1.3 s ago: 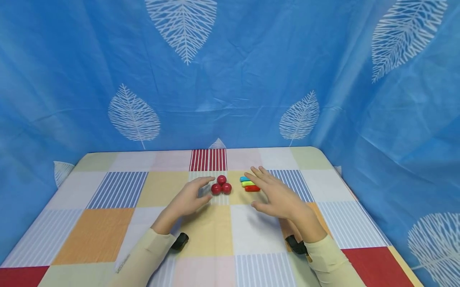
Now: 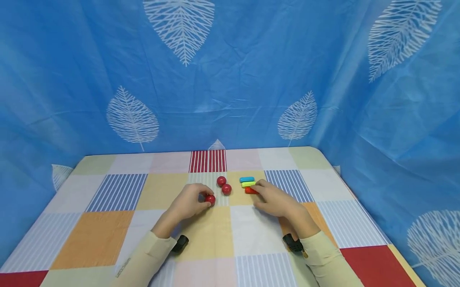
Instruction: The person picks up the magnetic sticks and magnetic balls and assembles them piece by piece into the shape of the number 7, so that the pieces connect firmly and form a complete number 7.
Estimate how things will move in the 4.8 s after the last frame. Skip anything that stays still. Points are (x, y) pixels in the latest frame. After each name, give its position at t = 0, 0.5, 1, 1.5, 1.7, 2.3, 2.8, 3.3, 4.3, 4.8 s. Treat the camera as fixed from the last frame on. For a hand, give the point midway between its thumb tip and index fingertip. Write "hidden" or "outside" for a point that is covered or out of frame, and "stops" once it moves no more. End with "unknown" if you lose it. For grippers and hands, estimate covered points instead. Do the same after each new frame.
red magnetic ball: (211, 199) (201, 209) (202, 213) stops
red magnetic stick: (252, 191) (253, 195) (254, 201) (253, 203) (251, 205) (238, 208) (227, 211) (220, 212) stops
left hand: (214, 201) (203, 211) (204, 215) stops
right hand: (254, 197) (256, 200) (255, 203) (254, 206) (252, 207) (239, 212) (226, 214) (221, 215) (220, 214) (224, 204)

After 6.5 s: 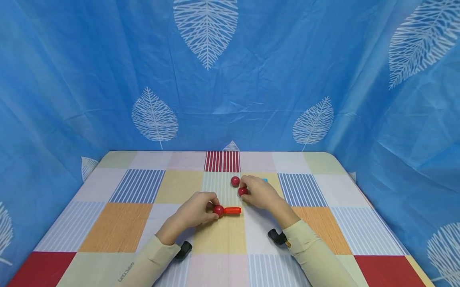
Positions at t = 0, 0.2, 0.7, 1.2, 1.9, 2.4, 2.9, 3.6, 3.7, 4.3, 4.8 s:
red magnetic ball: (243, 192) (244, 193) (246, 200) (248, 205) (250, 209) stops
right hand: (242, 193) (243, 194) (245, 203) (248, 209) (249, 213) (248, 214) (246, 214) (249, 207) (252, 204) (260, 192) (264, 189)

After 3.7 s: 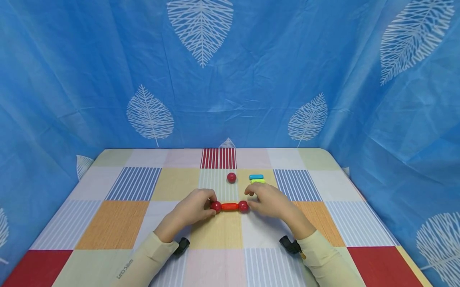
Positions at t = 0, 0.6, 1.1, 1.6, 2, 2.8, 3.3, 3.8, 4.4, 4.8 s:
yellow magnetic stick: (258, 181) (257, 183) (258, 182) (259, 186) (260, 188) (261, 196) (256, 203) (257, 210) (254, 220) (247, 221)
right hand: (248, 200) (256, 188) (260, 185) (261, 187) (260, 189) (262, 199) (259, 206) (258, 212) (256, 220) (251, 223)

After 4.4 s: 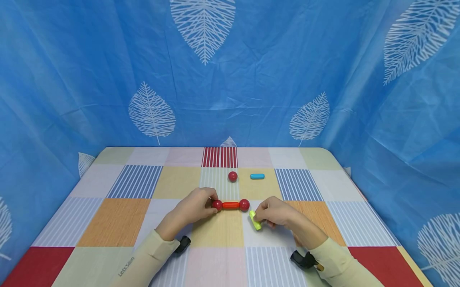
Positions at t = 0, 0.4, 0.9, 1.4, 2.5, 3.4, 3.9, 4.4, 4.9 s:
yellow magnetic stick: (255, 220) (248, 222) (243, 220) stops
blue magnetic stick: (257, 176) (257, 176) (257, 176) (257, 176) (257, 176) (257, 176) (257, 176) (258, 182) (261, 185)
right hand: (256, 221) (251, 224) (246, 222) (246, 222) (255, 208) (260, 182) (261, 177) (261, 183) (263, 188)

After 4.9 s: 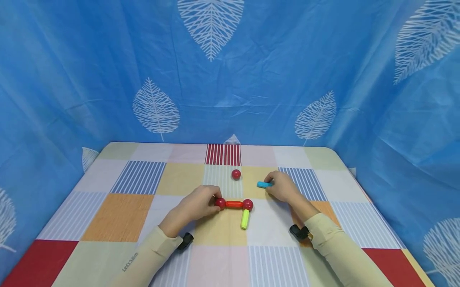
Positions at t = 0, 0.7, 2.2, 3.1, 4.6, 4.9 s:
blue magnetic stick: (264, 184) (271, 195) (266, 211) (244, 229) (233, 244) (233, 243)
right hand: (267, 187) (272, 196) (269, 214) (247, 232) (237, 247) (242, 236)

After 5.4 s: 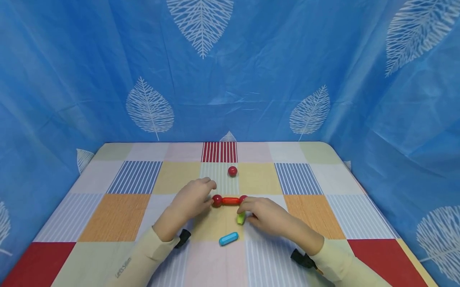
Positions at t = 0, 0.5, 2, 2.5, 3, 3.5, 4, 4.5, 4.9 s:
blue magnetic stick: (229, 238) (234, 236) (237, 227) stops
left hand: (216, 197) (229, 235) (236, 232) (239, 229) (237, 226) (224, 204) (219, 198) stops
right hand: (244, 218) (243, 217) (240, 217) (243, 214) (243, 206) (244, 186) (240, 173) (233, 170) (234, 173)

